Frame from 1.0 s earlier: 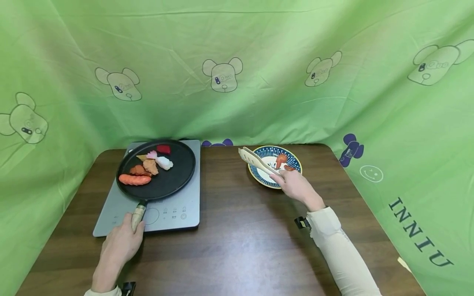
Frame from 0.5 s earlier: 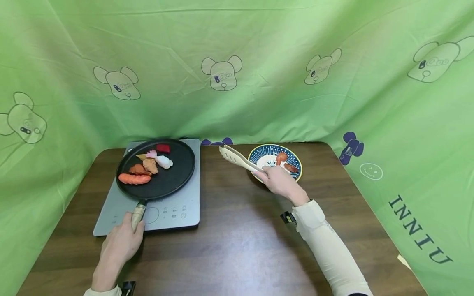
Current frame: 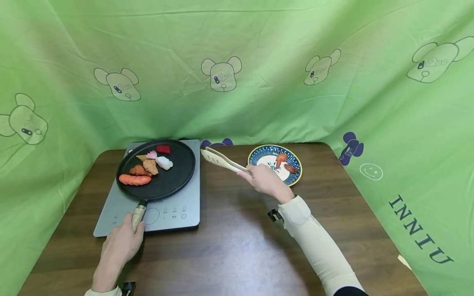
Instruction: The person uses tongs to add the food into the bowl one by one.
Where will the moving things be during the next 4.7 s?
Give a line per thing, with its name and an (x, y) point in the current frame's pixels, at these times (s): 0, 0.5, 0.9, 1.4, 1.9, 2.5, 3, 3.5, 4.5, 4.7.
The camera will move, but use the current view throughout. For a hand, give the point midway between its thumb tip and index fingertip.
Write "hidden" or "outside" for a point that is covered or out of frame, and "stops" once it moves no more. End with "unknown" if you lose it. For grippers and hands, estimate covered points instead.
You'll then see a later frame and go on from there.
cream kitchen tongs: (225, 162) (214, 165) (206, 165) (196, 168) (196, 164) (191, 161) (192, 159) (188, 157) stops
right hand: (248, 177) (238, 179) (229, 178) (219, 180) (217, 176) (211, 173) (210, 169) (206, 168) stops

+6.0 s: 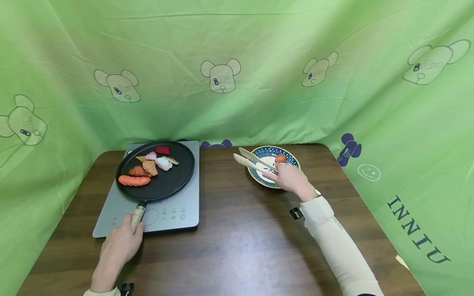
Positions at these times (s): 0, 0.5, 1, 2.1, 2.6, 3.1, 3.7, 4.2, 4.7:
cream kitchen tongs: (257, 164) (281, 169) (295, 171) (297, 173) (298, 174) (296, 171) (287, 168) (280, 166) (277, 163)
right hand: (276, 177) (300, 181) (314, 185) (316, 184) (317, 184) (314, 184) (305, 181) (298, 179) (295, 176)

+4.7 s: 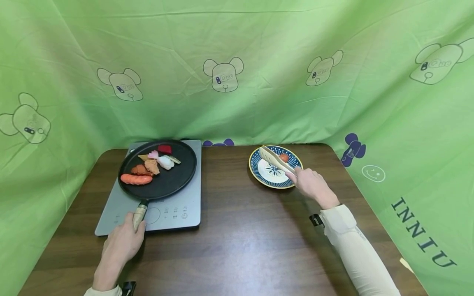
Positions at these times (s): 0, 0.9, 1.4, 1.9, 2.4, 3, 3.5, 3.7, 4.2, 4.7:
cream kitchen tongs: (279, 164) (264, 159) (244, 159) (220, 161) (204, 163) (187, 169) (183, 174) (181, 174) (180, 171) (186, 163)
right hand: (298, 177) (284, 172) (265, 173) (243, 174) (228, 177) (213, 182) (207, 186) (204, 186) (203, 183) (206, 174)

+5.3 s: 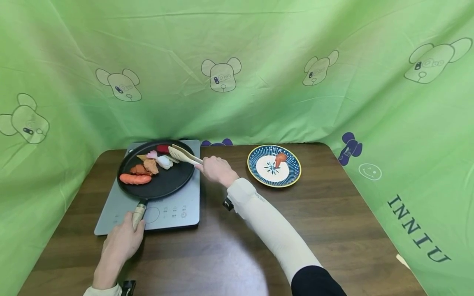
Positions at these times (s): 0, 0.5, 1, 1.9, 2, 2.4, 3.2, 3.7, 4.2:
cream kitchen tongs: (187, 156) (187, 156) (188, 154) (229, 148) (235, 149) (255, 153) (293, 164) (294, 166) (291, 162)
right hand: (204, 167) (203, 167) (206, 164) (246, 161) (253, 162) (275, 165) (312, 176) (311, 180) (308, 172)

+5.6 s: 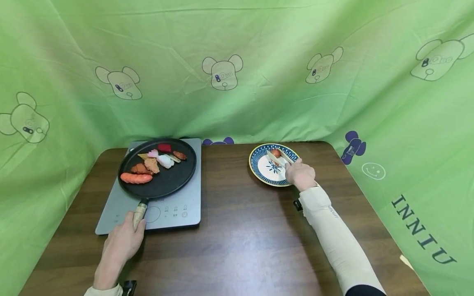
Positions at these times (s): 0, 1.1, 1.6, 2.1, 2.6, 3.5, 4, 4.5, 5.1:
cream kitchen tongs: (283, 161) (280, 160) (278, 161) (279, 158) (280, 161) (279, 159) (276, 159) (268, 159) (248, 159)
orange-brown toy drumstick: (276, 155) (270, 150) (270, 152) (269, 151) (270, 151) (269, 149) (265, 147) (256, 145) (233, 146)
right hand: (300, 165) (294, 167) (292, 170) (294, 169) (295, 169) (295, 171) (293, 172) (287, 174) (269, 174)

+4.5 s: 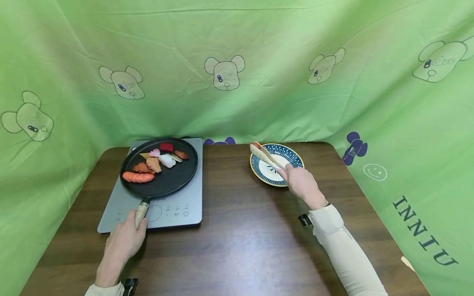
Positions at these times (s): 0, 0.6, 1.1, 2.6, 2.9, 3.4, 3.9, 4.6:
cream kitchen tongs: (270, 159) (249, 159) (233, 158) (190, 170) (187, 172) (184, 172) (183, 170) (189, 159)
orange-brown toy drumstick: (258, 146) (235, 146) (218, 146) (174, 162) (171, 163) (169, 164) (168, 162) hidden
right hand: (289, 174) (270, 174) (256, 173) (214, 183) (210, 183) (206, 182) (204, 179) (208, 169)

